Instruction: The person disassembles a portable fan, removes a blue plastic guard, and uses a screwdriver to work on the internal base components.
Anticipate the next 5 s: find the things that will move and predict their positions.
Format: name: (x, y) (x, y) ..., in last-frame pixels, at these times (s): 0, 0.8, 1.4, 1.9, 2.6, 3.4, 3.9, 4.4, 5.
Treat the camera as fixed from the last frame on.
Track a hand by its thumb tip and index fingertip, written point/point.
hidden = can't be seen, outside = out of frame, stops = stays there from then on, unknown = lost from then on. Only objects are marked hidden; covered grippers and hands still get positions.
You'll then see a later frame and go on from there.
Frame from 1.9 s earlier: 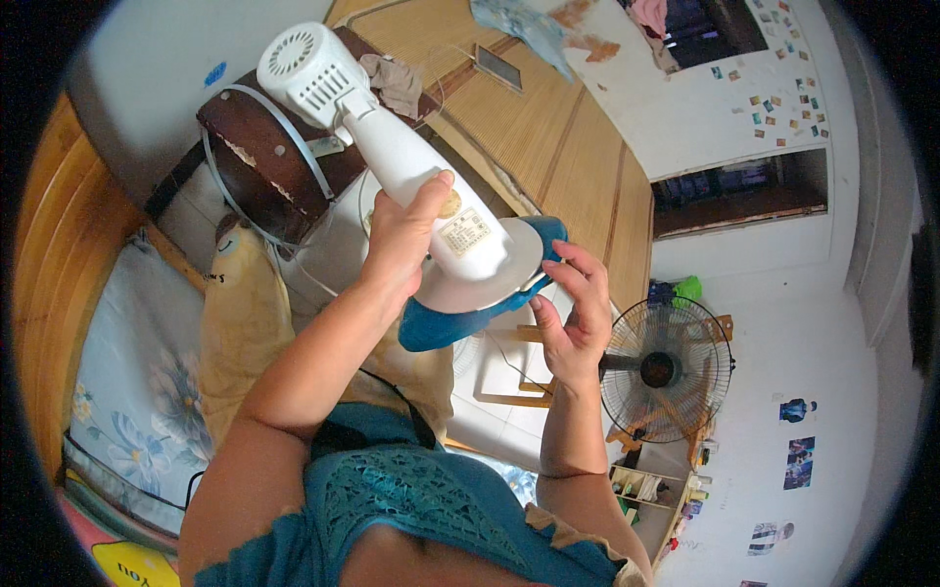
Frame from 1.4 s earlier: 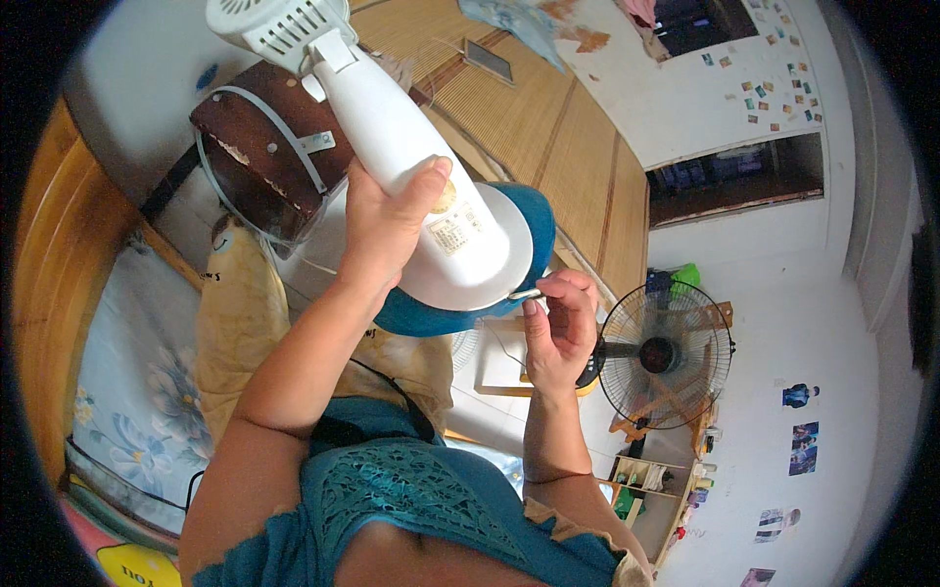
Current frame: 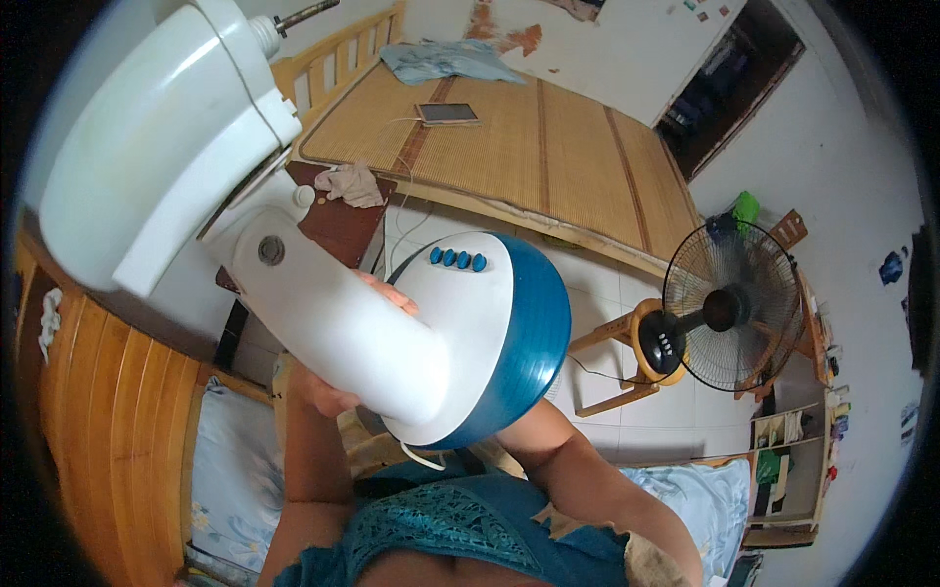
white fan body with blue base: (419, 335) (429, 302) (393, 291) (378, 322) (354, 335) (347, 367) (355, 324) (327, 270) (311, 259)
left hand: (366, 410)/(372, 279) (286, 255)/(300, 243) (320, 261)/(350, 258) (318, 267)/(343, 263) (310, 285)/(336, 273) (267, 380)/(283, 343) (308, 328)/(289, 310) (268, 265)/(213, 241) (292, 341)/(286, 342)
right hand: (429, 291)/(402, 292) (522, 224)/(493, 214) (467, 252)/(482, 207) (424, 299)/(427, 267) (387, 309)/(390, 282) (379, 344)/(379, 324) (458, 299)/(477, 268) (390, 274)/(393, 254) (382, 260)/(383, 244)

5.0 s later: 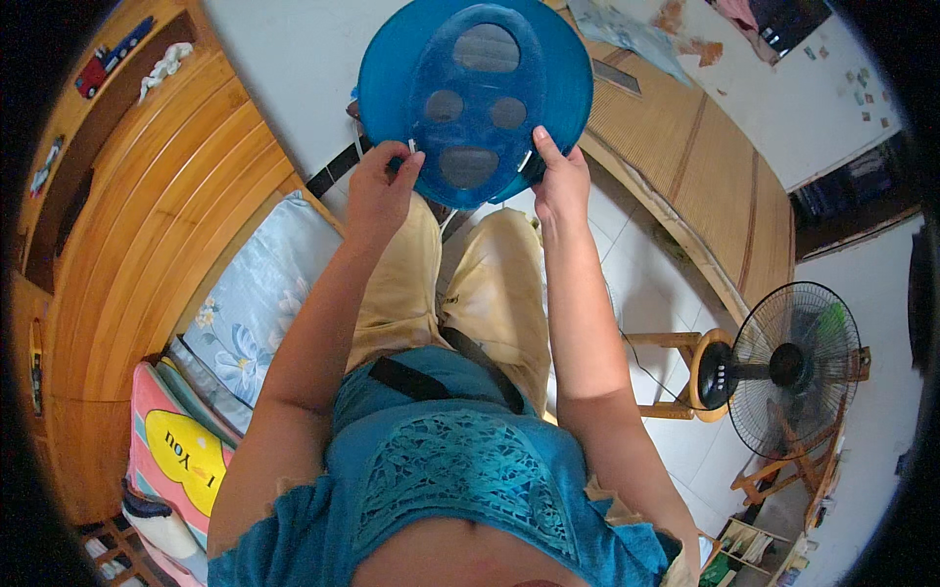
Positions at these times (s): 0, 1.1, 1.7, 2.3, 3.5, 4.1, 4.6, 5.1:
white fan body with blue base: (474, 97) (503, 77) (499, 80) (482, 74) (446, 54) (437, 56) (424, 58) (412, 61)
left hand: (417, 156)/(408, 158) (435, 108)/(426, 109) (433, 112)/(422, 102) (410, 110)/(405, 100) (370, 99)/(367, 94) (364, 104)/(360, 97) (356, 111)/(351, 97) (337, 116)/(329, 100)
right hand: (538, 129)/(541, 122) (547, 136)/(557, 120) (552, 136)/(555, 124) (528, 136)/(541, 121) (494, 120)/(507, 101) (477, 125)/(482, 112) (463, 120)/(470, 113) (446, 120)/(462, 122)

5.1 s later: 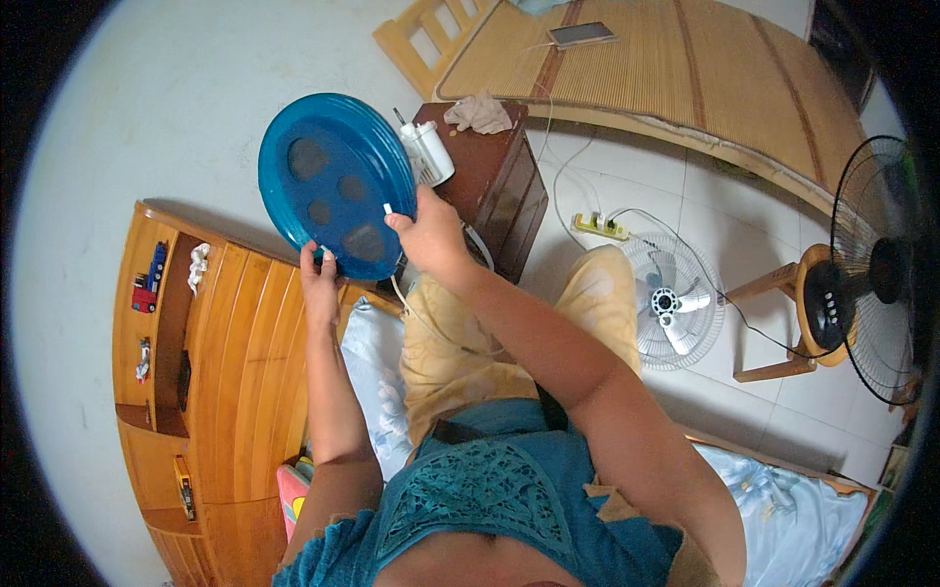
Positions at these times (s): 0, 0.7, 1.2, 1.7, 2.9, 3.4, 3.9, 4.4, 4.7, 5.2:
white fan body with blue base: (345, 182) (334, 205) (332, 215) (330, 217) (340, 197) (364, 177) (412, 145) (408, 155) (398, 165) (389, 170)
left hand: (327, 251)/(318, 239) (318, 266)/(313, 256) (364, 257)/(305, 259) (366, 259)/(302, 253) (384, 241)/(301, 237) (413, 225)/(322, 223) (361, 219)/(379, 207) (365, 219)/(393, 204) (362, 231)/(382, 215) (361, 240)/(373, 224)
right hand: (391, 217)/(410, 206) (370, 246)/(387, 229) (377, 259)/(387, 243) (382, 262)/(381, 248) (405, 248)/(398, 219) (432, 214)/(438, 202) (483, 192)/(485, 178) (474, 202)/(480, 176) (463, 207)/(469, 177) (455, 216)/(457, 194)

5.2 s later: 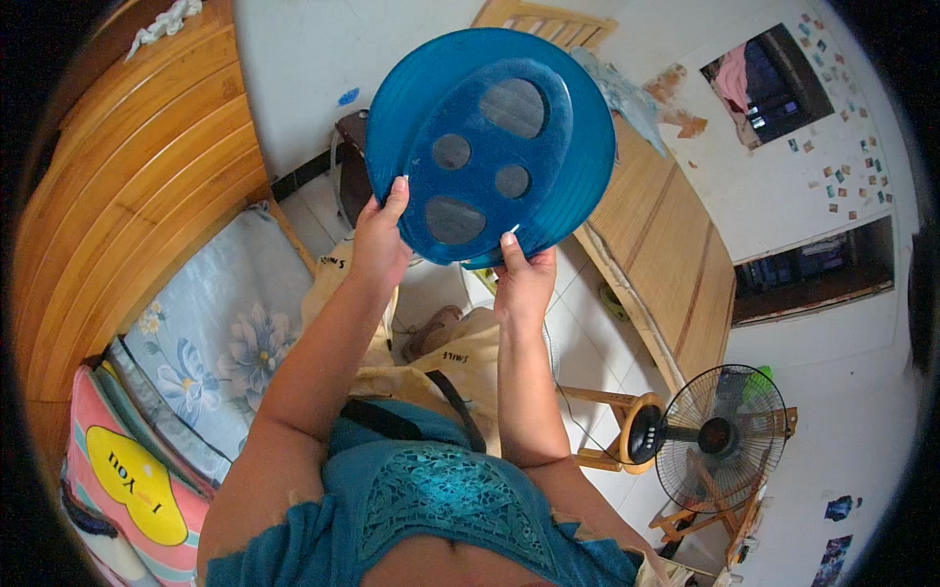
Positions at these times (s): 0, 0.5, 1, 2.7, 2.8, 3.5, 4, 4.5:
white fan body with blue base: (491, 147) (481, 150) (486, 153) (455, 218) (454, 218) (445, 224) (448, 231) (452, 242)
left hand: (401, 176)/(411, 166) (390, 183)/(405, 171) (396, 183)/(407, 171) (366, 244)/(373, 224) (365, 243)/(373, 224) (362, 255)/(371, 234) (369, 269)/(371, 237) (372, 274)/(368, 242)
right hand: (504, 235)/(519, 219) (496, 237)/(514, 218) (498, 241)/(512, 218) (526, 208)/(542, 185) (525, 209)/(540, 187) (511, 225)/(525, 198) (512, 234)/(529, 212) (516, 247)/(524, 229)

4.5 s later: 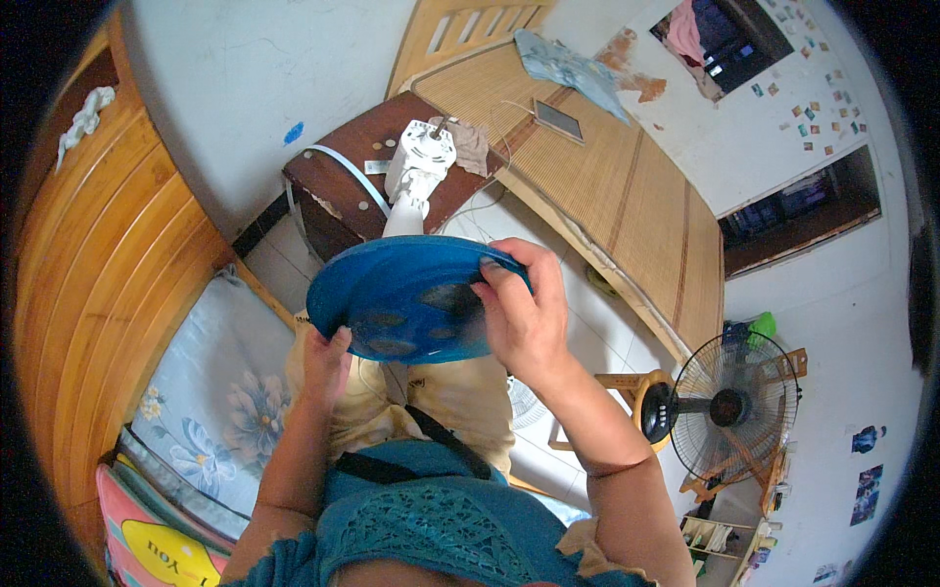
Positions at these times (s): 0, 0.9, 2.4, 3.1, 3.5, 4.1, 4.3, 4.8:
white fan body with blue base: (419, 286) (444, 269) (449, 284) (442, 246) (436, 255) (465, 261) (466, 265) (469, 287)
left hand: (347, 328)/(337, 294) (372, 313)/(375, 289) (372, 330)/(370, 315) (369, 311)/(360, 303) (367, 316)/(360, 304) (386, 320)/(383, 298) (393, 325)/(392, 311) (389, 319)/(397, 321)
right hand: (484, 286)/(488, 270) (529, 257)/(540, 235) (561, 281)/(596, 250) (463, 321)/(482, 298) (456, 335)/(482, 304) (468, 332)/(483, 312) (467, 334)/(477, 315) (456, 381)/(463, 397)

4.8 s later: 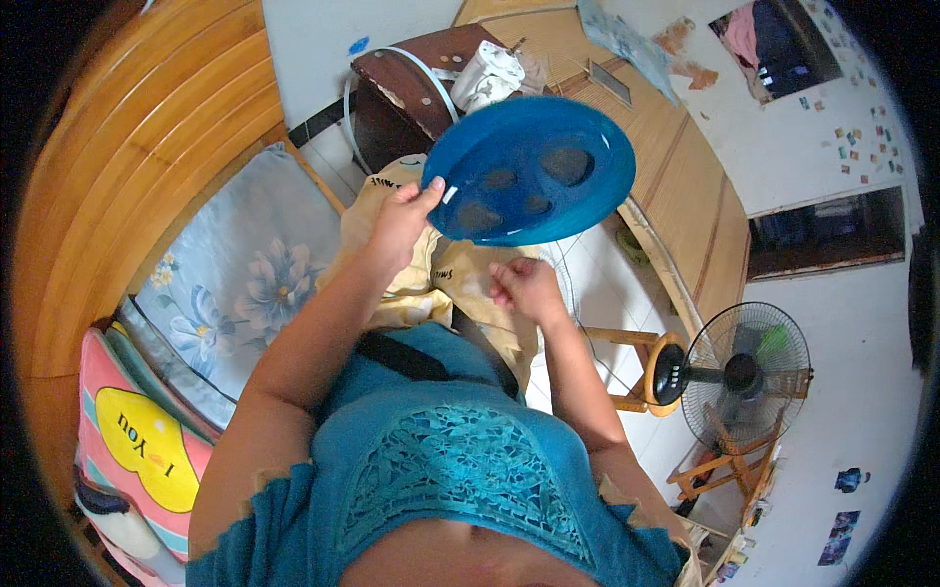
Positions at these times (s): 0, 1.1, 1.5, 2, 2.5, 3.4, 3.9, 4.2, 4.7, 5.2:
white fan body with blue base: (526, 166) (531, 177) (532, 171) (536, 175) (538, 175) (528, 165) (523, 164) (501, 166) (491, 153) (517, 150)
left hand: (444, 183)/(450, 189) (449, 214)/(453, 203) (451, 211)/(459, 191) (457, 216)/(470, 184) (455, 212)/(471, 186) (437, 210)/(433, 190) (444, 201)/(427, 182) (429, 209)/(419, 178) (420, 195)/(408, 164) (441, 184)/(427, 150)
right hand: (494, 265)/(497, 285) (470, 205)/(484, 231) (467, 195)/(497, 225) (474, 197)/(492, 226) (477, 195)/(491, 224) (465, 202)/(478, 223) (459, 207)/(470, 223) (521, 228)/(537, 211) (499, 217)/(536, 200) (503, 212)/(519, 201)

